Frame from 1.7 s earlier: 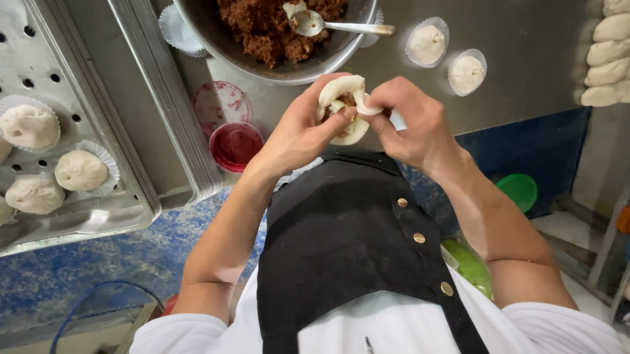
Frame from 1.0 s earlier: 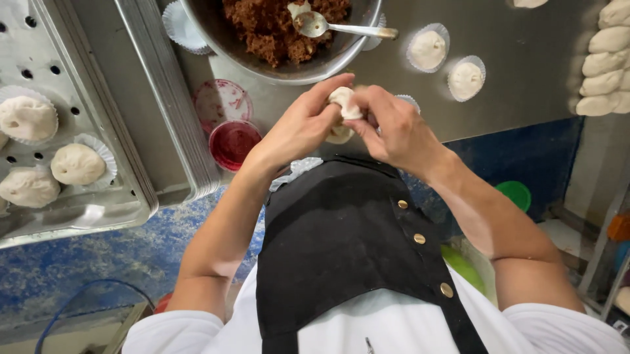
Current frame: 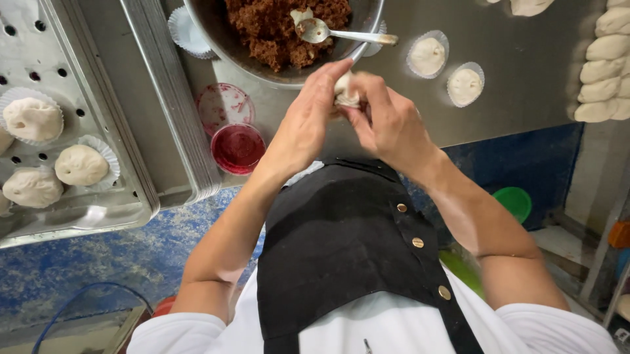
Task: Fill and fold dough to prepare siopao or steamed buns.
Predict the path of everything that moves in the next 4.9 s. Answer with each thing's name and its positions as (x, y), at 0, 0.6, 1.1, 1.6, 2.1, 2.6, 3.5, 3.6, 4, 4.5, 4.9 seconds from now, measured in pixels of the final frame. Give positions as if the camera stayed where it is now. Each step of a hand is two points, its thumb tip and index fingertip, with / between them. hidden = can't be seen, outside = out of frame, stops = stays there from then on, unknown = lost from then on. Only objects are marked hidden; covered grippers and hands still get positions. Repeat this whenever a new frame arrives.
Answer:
white filled bun: (345, 91) (337, 103) (344, 105) (340, 103) (335, 97) (339, 108) (441, 113) (431, 116) (454, 100) (506, 104) (494, 81)
white bun on paper liner: (427, 56) (427, 56) (427, 56) (427, 56) (427, 56) (427, 56) (427, 56) (427, 56) (427, 56) (436, 44) (436, 88)
white bun on paper liner: (465, 86) (465, 86) (465, 86) (465, 86) (465, 86) (465, 86) (465, 86) (465, 86) (465, 86) (466, 77) (491, 50)
left hand: (321, 77)/(348, 59) (291, 126)/(326, 69) (306, 85)/(348, 84) (304, 65)/(344, 70) (302, 72)/(339, 72) (311, 80)/(346, 81) (369, 116)/(368, 109) (373, 108)/(371, 105) (379, 60)/(386, 64) (455, 64)/(438, 64) (419, 50)/(435, 80)
right hand: (347, 105)/(353, 87) (355, 111)/(361, 89) (354, 114)/(358, 98) (353, 110)/(355, 95) (346, 102)/(349, 92) (356, 114)/(351, 102) (414, 128)/(422, 103) (403, 128)/(412, 103) (425, 115)/(428, 91) (465, 96)/(487, 69) (483, 64)/(488, 48)

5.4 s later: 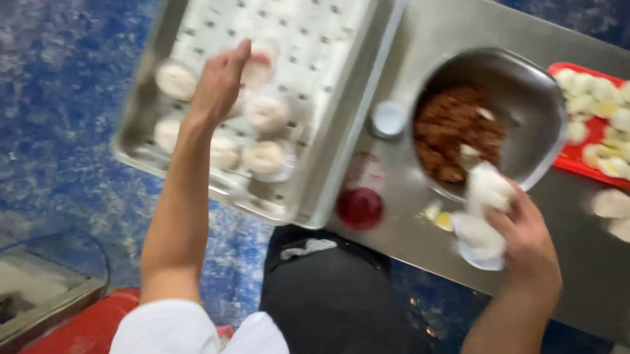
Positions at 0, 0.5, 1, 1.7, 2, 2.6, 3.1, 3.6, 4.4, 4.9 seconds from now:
white filled bun: (478, 234) (359, 143) (235, 50) (222, 49) stops
white bun on paper liner: (257, 67) (176, 20) (176, 20) (176, 20) (176, 20) (176, 20) (176, 20) (176, 20) hidden hidden
white bun on paper liner: (489, 190) (232, 35) (228, 43) (245, 37) (220, 31) (217, 44) (217, 44) (217, 44) hidden hidden
white dough piece: (622, 229) (622, 229) (622, 229) (622, 229) (622, 229) (622, 229) (622, 229) (622, 229) (622, 229) (523, 242)
left hand: (247, 43)/(269, 61) (206, 58)/(211, 62) (197, 82)/(198, 77) (175, 104)/(182, 89) (187, 106)/(195, 96) (261, 295)/(288, 279) (196, 293)/(225, 301) (195, 276)/(215, 288) (455, 351)/outside outside
right hand: (490, 208)/(495, 178) (251, 65)/(241, 25) (282, 86)/(284, 58) (254, 61)/(257, 17) (238, 65)/(240, 26) (253, 132)/(254, 94) (212, 126)/(208, 90) (169, 148)/(163, 105) (541, 203)/(553, 200) (522, 245)/(532, 243)

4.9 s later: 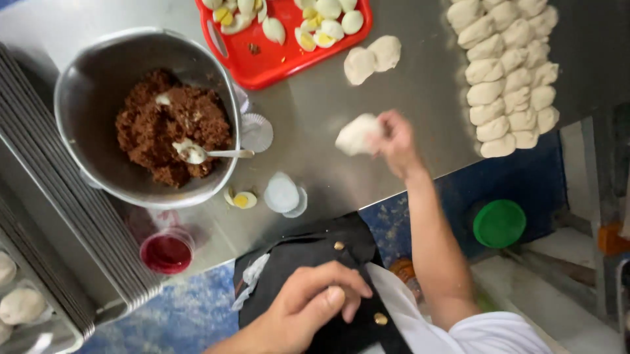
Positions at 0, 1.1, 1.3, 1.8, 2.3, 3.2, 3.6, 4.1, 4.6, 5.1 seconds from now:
metal spoon: (217, 153) (217, 153) (217, 153) (217, 153) (217, 153) (147, 156) (157, 160) (143, 182) (152, 177) (150, 192)
white dough piece: (385, 52) (392, 151) (338, 165) (299, 219) (287, 259) (143, 197) (145, 182) (126, 174) (137, 234) (137, 188)
white dough piece: (358, 135) hidden hidden (332, 164) stops
left hand: (338, 294)/(364, 297) (344, 115)/(348, 97) (300, 107)/(347, 85) (239, 136)/(292, 93) (304, 249)/(308, 238) (152, 193)/(150, 180) (158, 177)/(162, 166) (111, 162)/(136, 145) (135, 224)/(156, 204) (132, 184)/(147, 162)
right hand: (369, 131)/(376, 121) (388, 141)/(379, 134) (328, 149)/(336, 127) (301, 176)/(323, 113) (293, 222)/(292, 212) (178, 154)/(178, 152) (187, 152)/(184, 148) (201, 186)/(175, 173) (190, 171)/(182, 166) (211, 195)/(187, 180)

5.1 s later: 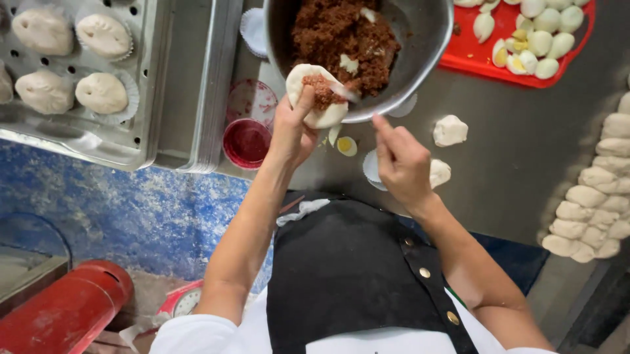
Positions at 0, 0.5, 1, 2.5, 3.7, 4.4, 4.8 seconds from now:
metal spoon: (362, 106) (368, 106) (376, 111) (389, 94) stops
white dough piece: (317, 96) (321, 95) (333, 109) (326, 164) (338, 159) (369, 180) (372, 185)
left hand: (305, 90)/(319, 79) (330, 94)/(327, 77) (319, 95)/(331, 85) (320, 156)/(327, 146) (340, 170)/(341, 135) (375, 191)/(375, 152) (377, 194)/(380, 161)
right hand: (374, 138)/(371, 115) (384, 146)/(384, 116) (393, 143)/(390, 117) (348, 163)/(344, 150) (384, 176)/(384, 170) (396, 184)/(406, 169) (393, 191)/(400, 179)

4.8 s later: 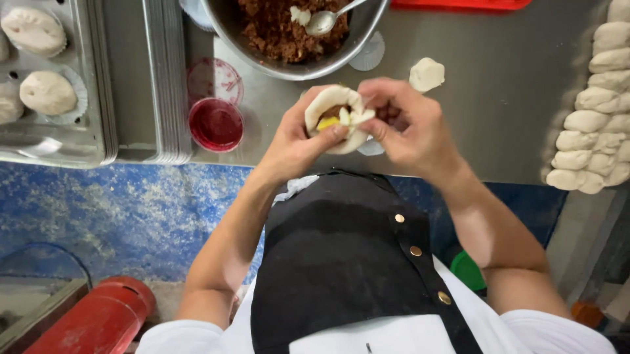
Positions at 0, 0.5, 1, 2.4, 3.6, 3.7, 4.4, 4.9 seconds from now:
white dough piece: (337, 119) (341, 124) (348, 99) (350, 109) (349, 95) (350, 96) (378, 103) (497, 53)
left hand: (345, 128)/(344, 92) (349, 130)/(361, 104) (335, 104)/(333, 59) (325, 79)/(370, 82) (324, 61)/(358, 78) (329, 62)/(360, 77) (337, 97)/(347, 99) (349, 91)/(364, 102)
right hand: (360, 120)/(365, 104) (354, 126)/(357, 112) (362, 107)/(368, 98) (364, 118)/(367, 103) (361, 99)/(370, 85) (363, 101)/(370, 90) (375, 119)/(381, 92) (486, 62)/(526, 34)

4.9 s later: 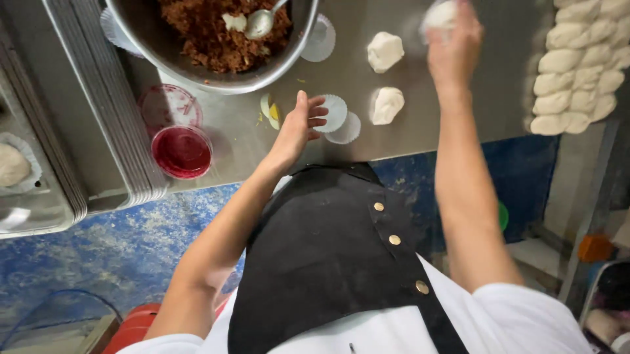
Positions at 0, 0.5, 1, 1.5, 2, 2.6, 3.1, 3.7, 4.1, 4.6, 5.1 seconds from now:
metal spoon: (272, 13) (272, 13) (272, 13) (272, 13) (276, 2) (258, 51) (261, 62) (252, 55) (255, 58) (250, 43) (283, 48)
white dough piece: (387, 105) (378, 103) (294, 138) (262, 137) (255, 132) (225, 100) (234, 96) (233, 104) (222, 88) (205, 34) (242, 112)
left hand: (297, 94)/(320, 99) (285, 100)/(319, 105) (254, 37)/outside (188, 65)/(238, 25) (257, 133)/(258, 130) (216, 90)/(224, 81) (203, 84)/(227, 76) (217, 101)/(234, 86) (198, 84)/(220, 65) (183, 42)/(194, 18) (232, 107)/(241, 90)
right hand: (432, 31)/outside (380, 103)/(378, 92) (265, 82)/(281, 3) (270, 124)/(254, 89) outside (287, 66)/(279, 57) (281, 71)/(265, 57) (274, 67)/(271, 63) (279, 69)/(266, 58) (274, 51)/(265, 58) (296, 55)/(293, 52)

